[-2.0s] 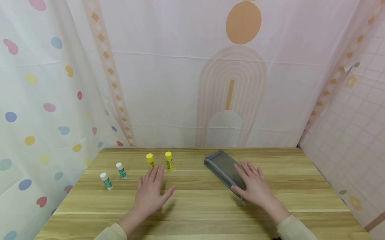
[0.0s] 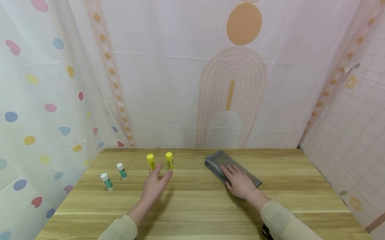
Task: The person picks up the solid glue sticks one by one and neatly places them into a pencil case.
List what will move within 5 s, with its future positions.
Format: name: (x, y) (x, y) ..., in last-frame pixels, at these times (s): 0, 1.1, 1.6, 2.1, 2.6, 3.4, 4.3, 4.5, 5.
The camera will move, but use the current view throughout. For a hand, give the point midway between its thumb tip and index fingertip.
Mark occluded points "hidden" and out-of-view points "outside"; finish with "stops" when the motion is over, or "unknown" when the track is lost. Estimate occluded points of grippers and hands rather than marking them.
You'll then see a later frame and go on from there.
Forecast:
left hand: (158, 165) (158, 162) (159, 162) (159, 161) (159, 159) (160, 158) (162, 158) (162, 158) (165, 159)

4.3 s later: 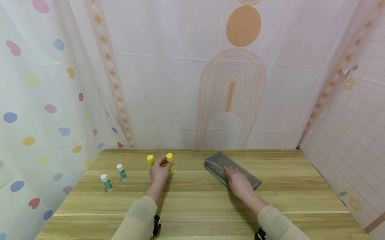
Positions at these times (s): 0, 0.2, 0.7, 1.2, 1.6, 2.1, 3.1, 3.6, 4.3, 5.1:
yellow glue stick: (171, 163) (171, 163) (175, 165) (181, 168) (187, 170) (196, 174) (207, 175) (211, 175) (217, 173) (219, 174)
left hand: (162, 159) (162, 159) (165, 160) (171, 162) (178, 164) (186, 168) (196, 169) (201, 169) (206, 167) (207, 167)

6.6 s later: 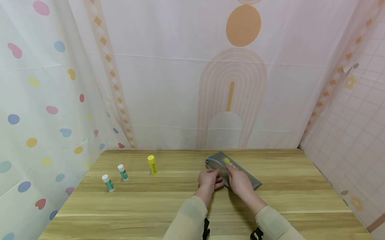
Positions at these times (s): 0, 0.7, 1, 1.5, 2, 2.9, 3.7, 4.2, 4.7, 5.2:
left hand: (210, 169) (208, 169) (207, 168) (208, 166) (205, 165) (199, 162) (190, 159) (179, 157) (170, 155) (159, 154)

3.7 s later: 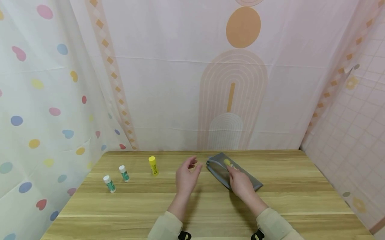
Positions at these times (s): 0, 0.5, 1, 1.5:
left hand: (190, 160) (180, 158) (171, 155) (160, 155)

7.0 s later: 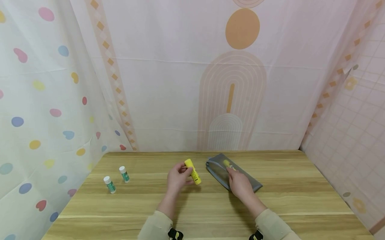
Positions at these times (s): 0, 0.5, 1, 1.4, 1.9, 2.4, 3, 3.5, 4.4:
yellow glue stick: (193, 172) (204, 174) (210, 177) (213, 179) (216, 180) (217, 178) (218, 178) (221, 177) (227, 169)
left hand: (183, 166) (193, 169) (199, 170) (202, 172) (205, 173) (205, 172) (206, 171) (208, 171) (210, 171)

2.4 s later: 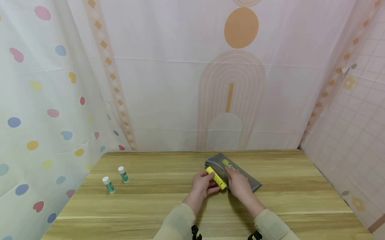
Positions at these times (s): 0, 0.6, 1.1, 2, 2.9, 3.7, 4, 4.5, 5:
yellow glue stick: (217, 178) (218, 177) (220, 176) (226, 169) stops
left hand: (205, 171) (206, 171) (208, 171) (210, 171) (204, 169) (201, 167) (199, 166) (194, 163) (184, 164)

